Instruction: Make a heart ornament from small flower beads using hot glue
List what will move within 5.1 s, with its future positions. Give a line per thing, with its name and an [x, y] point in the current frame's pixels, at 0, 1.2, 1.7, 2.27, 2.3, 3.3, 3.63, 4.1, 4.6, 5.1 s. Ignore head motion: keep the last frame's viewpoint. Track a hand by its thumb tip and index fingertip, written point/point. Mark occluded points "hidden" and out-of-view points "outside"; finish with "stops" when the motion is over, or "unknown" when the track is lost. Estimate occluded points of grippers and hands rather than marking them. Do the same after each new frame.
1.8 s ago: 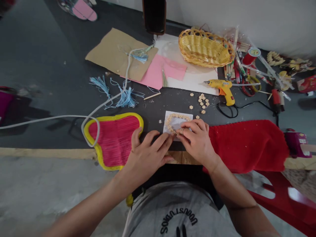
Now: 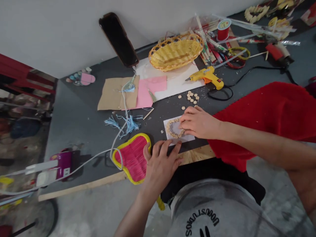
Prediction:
left hand: [180, 157]/[180, 143] [181, 157]/[179, 143] [181, 156]/[180, 144] [152, 169]/[148, 155] [150, 171]/[146, 157] [180, 146]/[173, 122] [182, 142]/[180, 116] [181, 141]/[179, 115] [181, 141]/[179, 118] [181, 141]/[179, 128]
right hand: [184, 132]/[181, 129] [184, 132]/[182, 129] [209, 133]/[202, 131] [217, 131]/[213, 129] [217, 132]/[213, 129] [200, 138]/[195, 137] [190, 132]/[185, 130] [183, 133]/[184, 132] [181, 131]/[184, 132] [180, 129]/[183, 132]

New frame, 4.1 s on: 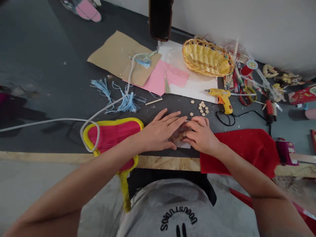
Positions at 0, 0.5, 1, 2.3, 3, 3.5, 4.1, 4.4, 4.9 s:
left hand: [177, 146]/[186, 120] [177, 146]/[185, 124] [176, 146]/[180, 133] [176, 145]/[181, 133] [177, 144]/[180, 135] [175, 141]/[175, 136] stops
right hand: [181, 139]/[182, 138] [181, 137]/[183, 139] [182, 135]/[182, 138] [182, 132]/[182, 136] stops

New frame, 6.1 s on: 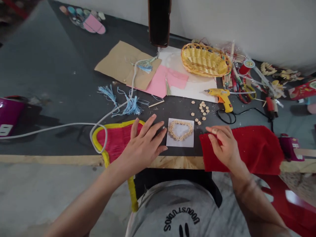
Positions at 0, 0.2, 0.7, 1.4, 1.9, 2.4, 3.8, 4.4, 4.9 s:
left hand: [165, 144]/[167, 132] [168, 147]/[168, 132] [171, 149]/[170, 132] [170, 150]/[171, 133] [171, 150]/[171, 133] [170, 151]/[170, 134] [170, 152]/[170, 136] [167, 149]/[166, 137] [164, 147]/[169, 137]
right hand: [211, 136]/[205, 130] [205, 143]/[199, 136] [198, 141]/[193, 131] [198, 138]/[194, 128] [197, 138]/[193, 131] [179, 143]/[183, 134] [201, 143]/[199, 138] [210, 145]/[206, 141] [217, 146]/[215, 142]

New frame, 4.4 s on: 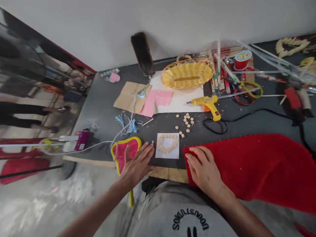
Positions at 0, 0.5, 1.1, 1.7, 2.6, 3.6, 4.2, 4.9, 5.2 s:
left hand: [154, 161]/[155, 149] [151, 159]/[156, 150] [152, 161]/[153, 150] [149, 162]/[154, 154] [167, 174]/[173, 164] [169, 175]/[173, 163] [152, 169]/[160, 164] [161, 152]/[163, 143] [168, 156]/[170, 146]
right hand: [191, 160]/[185, 155] [198, 161]/[191, 157] [192, 159]/[189, 158] [190, 158]/[188, 156] [172, 149]/[171, 145] [168, 148]/[169, 149] [193, 138]/[188, 132] [184, 152]/[179, 148] [176, 157]/[177, 157]

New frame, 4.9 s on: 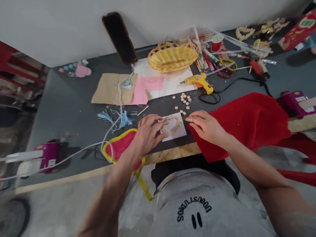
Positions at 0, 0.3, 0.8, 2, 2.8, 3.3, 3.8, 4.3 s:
left hand: [167, 133]/[167, 123] [174, 136]/[173, 126] [170, 135]/[170, 129] [168, 132]/[169, 131] [168, 133]/[168, 128] [160, 127]/[160, 118] stops
right hand: [191, 123]/[185, 121] [184, 132]/[183, 134] [183, 134]/[183, 137] [174, 133]/[175, 133] [175, 130]/[175, 134] [171, 143]/[168, 140] [171, 144]/[167, 138] [174, 140]/[170, 138]

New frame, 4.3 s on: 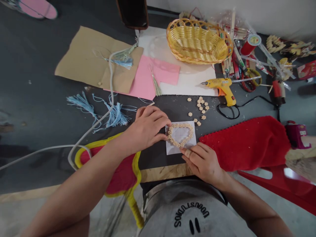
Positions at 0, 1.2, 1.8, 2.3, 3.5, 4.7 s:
left hand: [172, 138]/[169, 127] [173, 136]/[168, 127] [172, 137]/[168, 127] [173, 135]/[168, 127] [174, 136]/[169, 128] [170, 134]/[172, 136]
right hand: [184, 157]/[180, 152] [195, 151]/[193, 148] [195, 151]/[194, 148] [195, 151]/[193, 148] [196, 150]/[194, 149] [176, 146]/[178, 141]

